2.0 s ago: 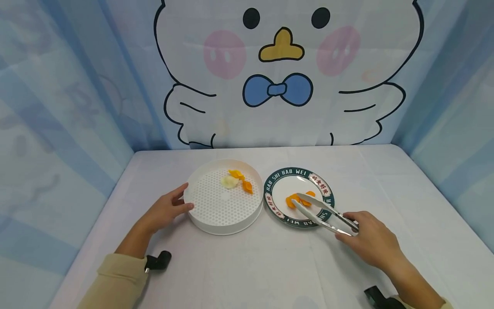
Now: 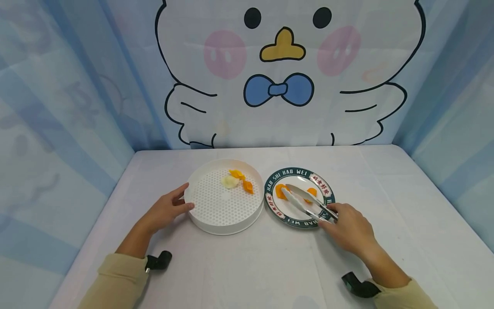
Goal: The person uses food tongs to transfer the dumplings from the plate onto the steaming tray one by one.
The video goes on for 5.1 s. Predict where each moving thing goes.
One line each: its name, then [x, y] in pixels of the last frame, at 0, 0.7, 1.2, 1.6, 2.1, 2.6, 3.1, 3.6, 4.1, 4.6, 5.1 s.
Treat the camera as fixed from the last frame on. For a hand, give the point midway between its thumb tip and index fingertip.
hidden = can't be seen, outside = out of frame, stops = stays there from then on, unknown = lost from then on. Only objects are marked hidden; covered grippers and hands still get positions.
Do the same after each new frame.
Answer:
metal food tongs: [310, 203] [309, 197] [291, 195] [275, 197] [268, 198] [268, 197] [275, 194] [287, 192] [310, 196] [327, 200] [339, 208]
large orange dumpling: [282, 191] [279, 182] [258, 180] [243, 186] [239, 190] [246, 197] stops
right hand: [324, 214] [323, 207] [307, 204] [291, 206] [284, 204] [283, 204] [290, 202] [302, 202] [324, 206] [339, 213] [351, 220]

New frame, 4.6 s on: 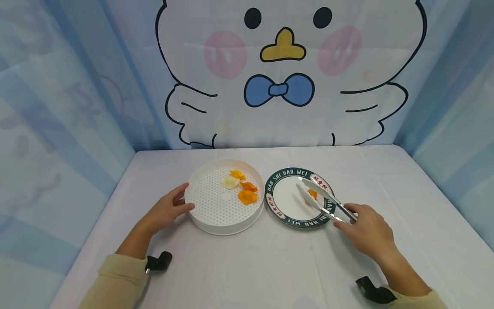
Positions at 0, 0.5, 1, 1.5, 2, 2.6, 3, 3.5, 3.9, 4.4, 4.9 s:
metal food tongs: [327, 201] [339, 208] [336, 209] [327, 203] [330, 203] [326, 200] [316, 192] [287, 188] [267, 192] [252, 195] [248, 195]
orange dumpling: [311, 196] [311, 196] [307, 196] [299, 191] [299, 192] [295, 188] [284, 178] [254, 177] [235, 182] [223, 189] [222, 192]
right hand: [339, 213] [352, 220] [349, 221] [340, 214] [342, 214] [338, 210] [328, 202] [302, 197] [282, 199] [268, 202] [265, 201]

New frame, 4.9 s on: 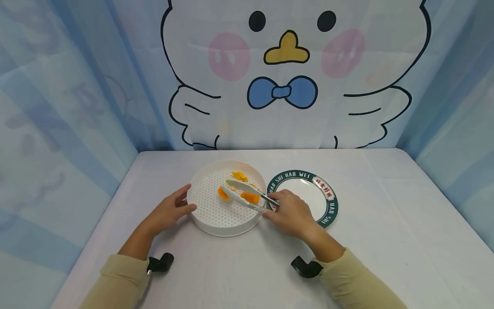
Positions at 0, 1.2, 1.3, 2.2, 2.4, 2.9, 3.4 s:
metal food tongs: [250, 197] [292, 193] [296, 196] [331, 198] [334, 198] [338, 203] [339, 204]
orange dumpling: [224, 193] [236, 192] stops
right hand: [267, 203] [306, 202] [311, 203] [345, 210] [348, 212] [353, 214] [353, 215]

